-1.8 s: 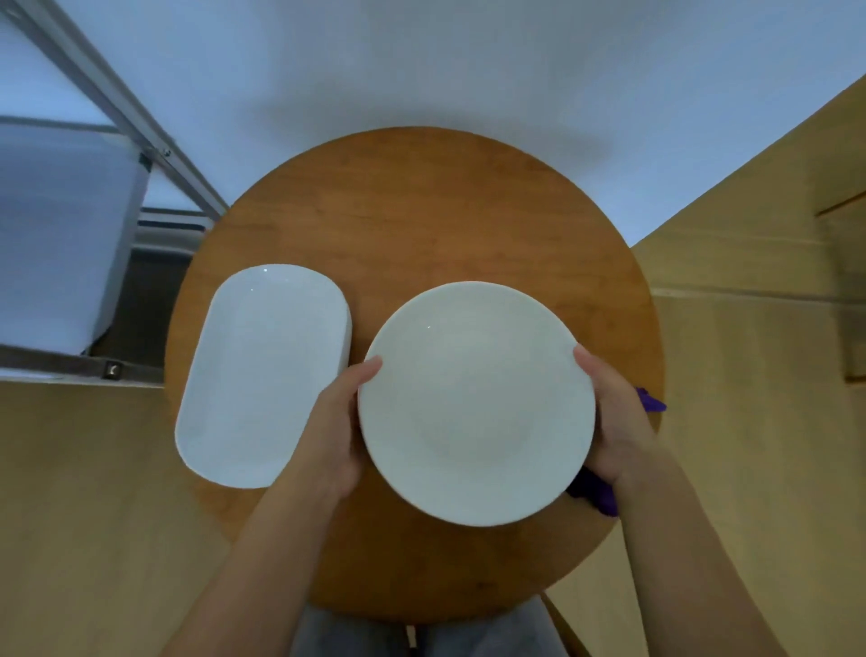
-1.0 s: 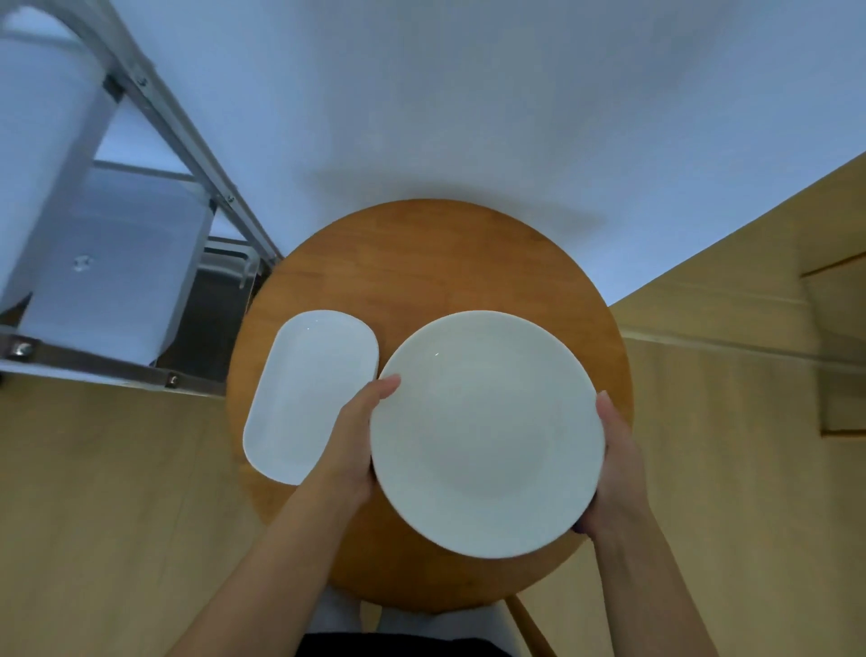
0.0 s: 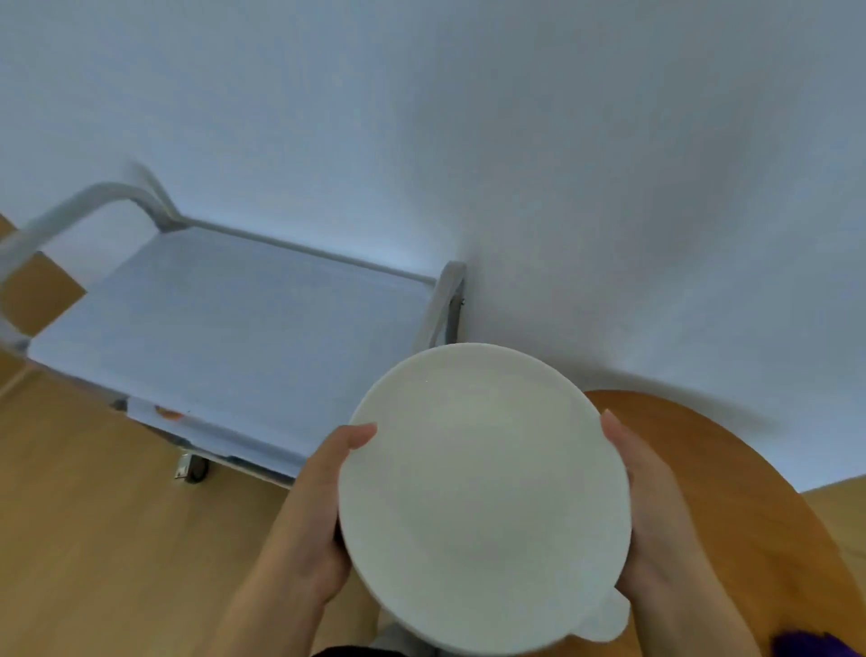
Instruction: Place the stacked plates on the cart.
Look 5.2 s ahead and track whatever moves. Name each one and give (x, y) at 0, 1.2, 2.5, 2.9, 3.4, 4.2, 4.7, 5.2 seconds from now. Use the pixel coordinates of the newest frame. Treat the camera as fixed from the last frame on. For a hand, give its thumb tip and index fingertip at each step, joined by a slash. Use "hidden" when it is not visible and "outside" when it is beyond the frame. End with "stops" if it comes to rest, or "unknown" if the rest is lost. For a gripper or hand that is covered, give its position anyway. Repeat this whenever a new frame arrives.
stack of round white plates: (484, 497) (121, 339) (172, 282) stops
stack of oblong white plates: (602, 618) (602, 618) (602, 618) (602, 618) (602, 618) (602, 618) (573, 558) (584, 553)
left hand: (379, 430)/(404, 435) (47, 309)/(84, 314) (131, 249)/(150, 259) (144, 228)/(148, 220) (347, 365)/(371, 346) (581, 492)/(581, 487) (588, 472)/(579, 479) (537, 486)/(541, 503)
right hand: (599, 410)/(551, 427) (207, 286)/(182, 297) (236, 270)/(222, 272) (252, 272)/(257, 271) (378, 394)/(382, 389) (605, 617)/(597, 634) (614, 618)/(599, 615) (667, 579)/(642, 575)

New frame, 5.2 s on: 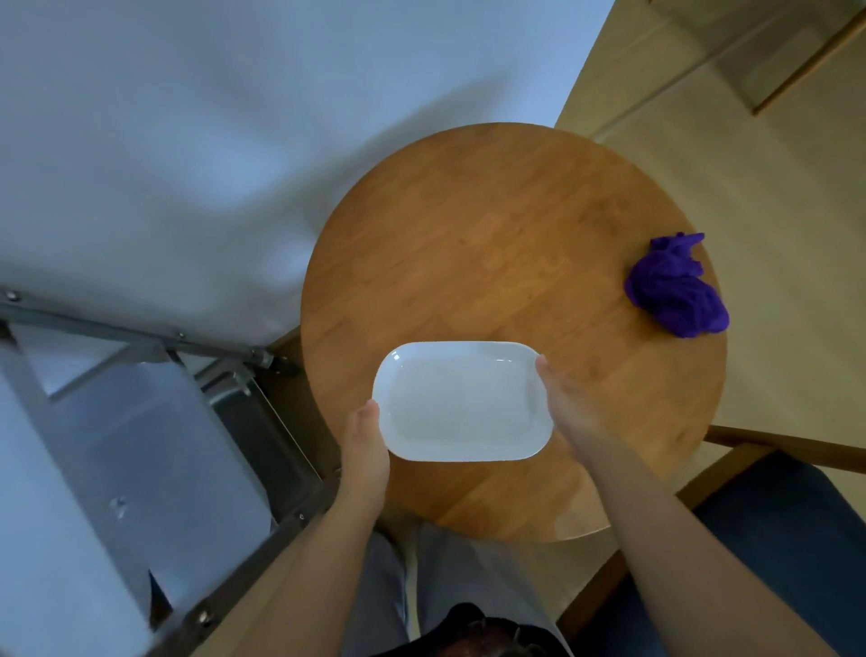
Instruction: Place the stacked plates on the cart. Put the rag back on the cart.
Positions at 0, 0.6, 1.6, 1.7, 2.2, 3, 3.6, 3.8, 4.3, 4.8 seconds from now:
stack of oblong white plates: (463, 401) (455, 399) outside outside outside outside stops
purple rag: (675, 287) (675, 287) (675, 287) (675, 287) (675, 287) (675, 287) (675, 287) (675, 287) (667, 283) (530, 376)
left hand: (371, 396)/(389, 405) (350, 389)/(371, 389) outside outside outside outside (535, 349)/(511, 349) (582, 334)/(564, 342) (574, 344)/(559, 342) (504, 395)/(533, 364)
right hand: (537, 351)/(517, 364) (540, 351)/(521, 372) outside outside outside outside (604, 372)/(595, 389) (640, 338)/(652, 331) (663, 315)/(673, 312) (541, 263)/(535, 307)

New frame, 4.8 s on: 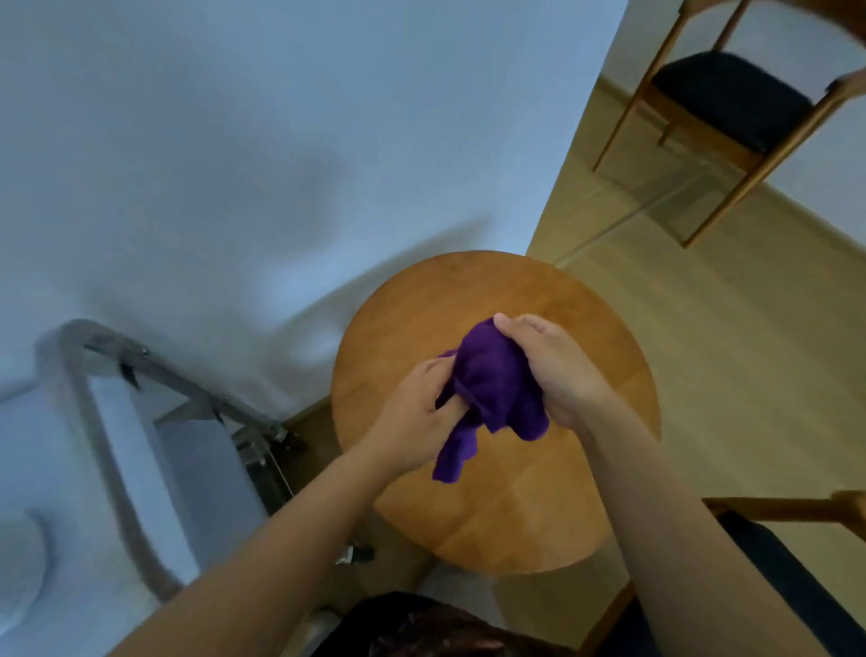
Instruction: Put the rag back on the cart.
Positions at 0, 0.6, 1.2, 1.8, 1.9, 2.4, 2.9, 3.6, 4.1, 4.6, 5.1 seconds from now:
purple rag: (492, 386) (150, 439) (172, 479) (185, 500) (187, 484) (192, 461) (141, 390) (134, 345) (194, 474) outside (161, 428)
left hand: (475, 387)/(490, 369) (80, 383)/(116, 379) (11, 402)/outside (100, 427)/(102, 400) (110, 427)/(113, 405) outside/(4, 383) outside outside (45, 427)/(201, 426) outside outside
right hand: (489, 313)/(488, 335) (132, 427)/(104, 392) (130, 460)/(55, 385) (95, 447)/(45, 422) (119, 463)/(107, 405) (195, 395)/(156, 429) (192, 308)/(124, 335) (218, 251)/(147, 275) (112, 442)/(114, 401) outside (212, 372)/(113, 368)

